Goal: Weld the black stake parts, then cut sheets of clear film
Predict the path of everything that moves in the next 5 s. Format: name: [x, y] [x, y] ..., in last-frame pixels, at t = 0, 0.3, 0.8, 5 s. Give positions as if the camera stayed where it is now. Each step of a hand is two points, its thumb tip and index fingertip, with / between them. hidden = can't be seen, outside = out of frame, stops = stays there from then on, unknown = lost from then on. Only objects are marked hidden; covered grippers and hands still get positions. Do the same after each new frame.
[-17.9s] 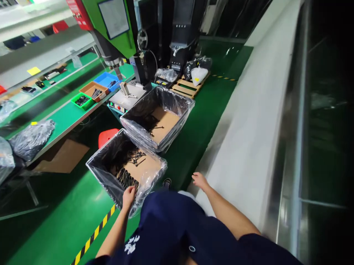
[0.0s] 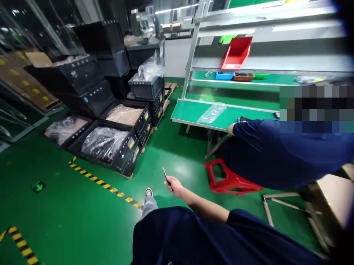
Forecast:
black utility knife: [168, 179] [169, 153] [171, 120] [226, 45]
right hand: [165, 177]/[165, 179] [169, 150]/[167, 153] [172, 116]/[170, 121] [227, 44]/[225, 45]

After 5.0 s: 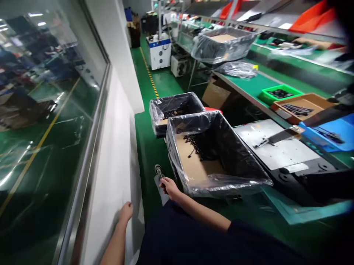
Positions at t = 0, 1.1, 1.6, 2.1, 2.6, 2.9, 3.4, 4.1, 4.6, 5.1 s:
black utility knife: [161, 179] [161, 99] [162, 84] [174, 55] [186, 45] [205, 41] [212, 46] stops
left hand: [131, 206]/[134, 207] [135, 98]/[136, 100] [146, 85]/[146, 86] unknown
right hand: [160, 179]/[162, 183] [161, 96]/[162, 101] [163, 81]/[163, 85] [172, 53]/[173, 57] [185, 44]/[184, 47] [204, 41]/[203, 42] [214, 44]/[212, 46] [213, 44]/[212, 47] [212, 43]/[212, 46] [213, 41]/[212, 45]

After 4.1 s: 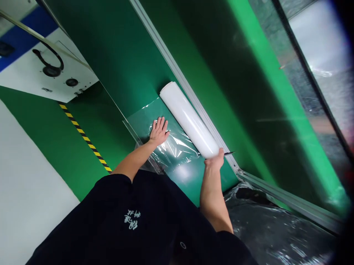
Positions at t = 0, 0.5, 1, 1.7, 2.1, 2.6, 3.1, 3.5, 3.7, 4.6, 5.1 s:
black utility knife: [223, 155] [222, 153] [222, 154] [217, 157] [212, 160] [212, 161] [217, 165] [217, 155] [219, 152] [222, 149] [215, 154]
left hand: [168, 132]/[166, 121] [166, 132]/[164, 120] [165, 132]/[163, 120] [167, 127]/[167, 117] [168, 128]/[167, 118] [148, 102]/[151, 99] [159, 123]/[159, 114] unknown
right hand: [221, 147]/[217, 148] [220, 147]/[216, 147] [226, 148]/[217, 146] [221, 152]/[213, 150] [214, 155]/[209, 155] [214, 156]/[209, 156] [219, 157]/[215, 157] [220, 141]/[211, 142] [217, 143]/[212, 142] [220, 142]/[217, 141] [220, 146]/[216, 147]

